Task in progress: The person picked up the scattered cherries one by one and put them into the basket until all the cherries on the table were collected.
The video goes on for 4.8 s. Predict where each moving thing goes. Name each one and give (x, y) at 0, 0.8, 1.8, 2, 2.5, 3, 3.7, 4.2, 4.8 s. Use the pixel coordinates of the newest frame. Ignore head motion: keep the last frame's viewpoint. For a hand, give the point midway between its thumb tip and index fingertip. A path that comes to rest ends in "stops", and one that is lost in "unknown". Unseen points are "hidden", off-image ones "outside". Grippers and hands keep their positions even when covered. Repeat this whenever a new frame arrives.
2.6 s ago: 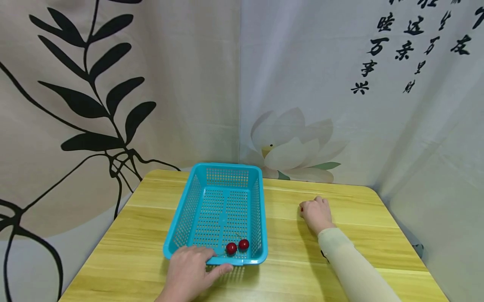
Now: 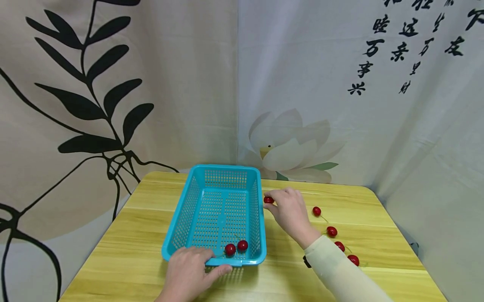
red cherry: (268, 200) (247, 216) (238, 241) (237, 241) (237, 242) (236, 245) hidden hidden (242, 255)
right hand: (261, 201) (240, 218) (230, 246) (230, 246) (230, 246) (230, 248) (229, 248) (229, 247) (237, 226)

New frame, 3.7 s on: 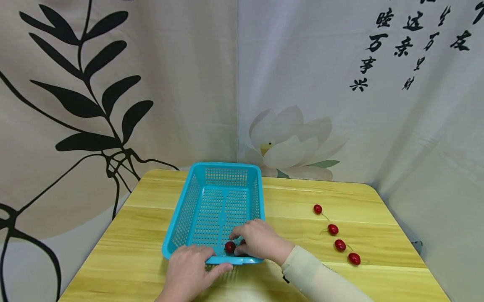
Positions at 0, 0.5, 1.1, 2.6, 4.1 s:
red cherry: (318, 209) (318, 209) (318, 209) (314, 209) (298, 189)
right hand: (229, 247) (229, 246) (238, 224) (308, 211) (291, 188)

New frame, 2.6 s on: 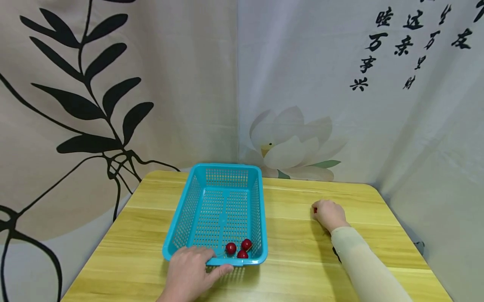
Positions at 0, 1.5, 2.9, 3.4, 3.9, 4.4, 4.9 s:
red cherry: (315, 210) (298, 190) (228, 239) (228, 244) (229, 245) (229, 247) (226, 253)
right hand: (309, 212) (292, 188) (223, 241) (223, 247) stops

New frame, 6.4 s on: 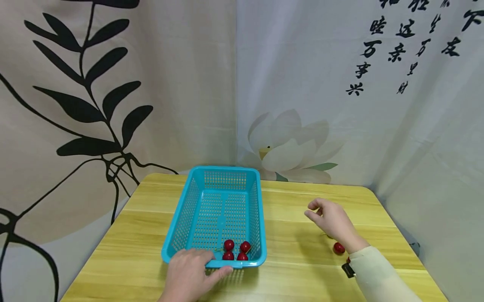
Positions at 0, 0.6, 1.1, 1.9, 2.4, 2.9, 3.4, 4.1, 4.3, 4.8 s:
red cherry: (331, 231) (331, 231) (331, 231) (328, 226) (328, 226) (328, 227) (328, 223) (297, 209) (288, 208) (265, 211)
right hand: (303, 212) (331, 226) (327, 230) (320, 228) (319, 229) (319, 229) (318, 223) (288, 209) (280, 209) (258, 213)

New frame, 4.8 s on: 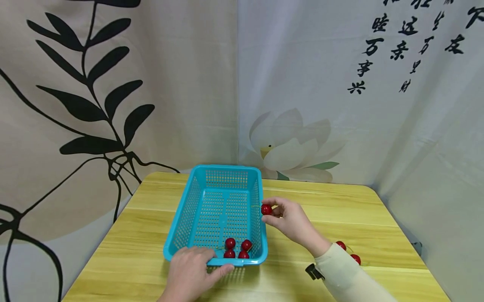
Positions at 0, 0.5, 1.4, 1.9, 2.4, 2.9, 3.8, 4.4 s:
red cherry: (266, 210) (241, 225) (231, 240) (232, 243) (233, 244) (234, 246) (236, 249) (237, 250)
right hand: (259, 211) (234, 226) (224, 243) (225, 245) (226, 247) (227, 248) (227, 248) (235, 232)

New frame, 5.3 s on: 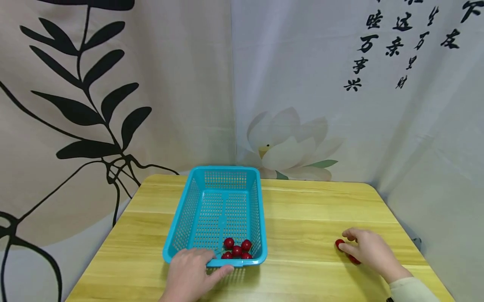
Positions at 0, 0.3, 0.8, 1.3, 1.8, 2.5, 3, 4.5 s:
red cherry: (340, 244) (339, 242) (336, 241) (333, 240) (320, 235) (278, 224) (252, 224) (235, 246)
right hand: (337, 242) (334, 243) (329, 242) (326, 241) (313, 236) (272, 227) (247, 227) (234, 251)

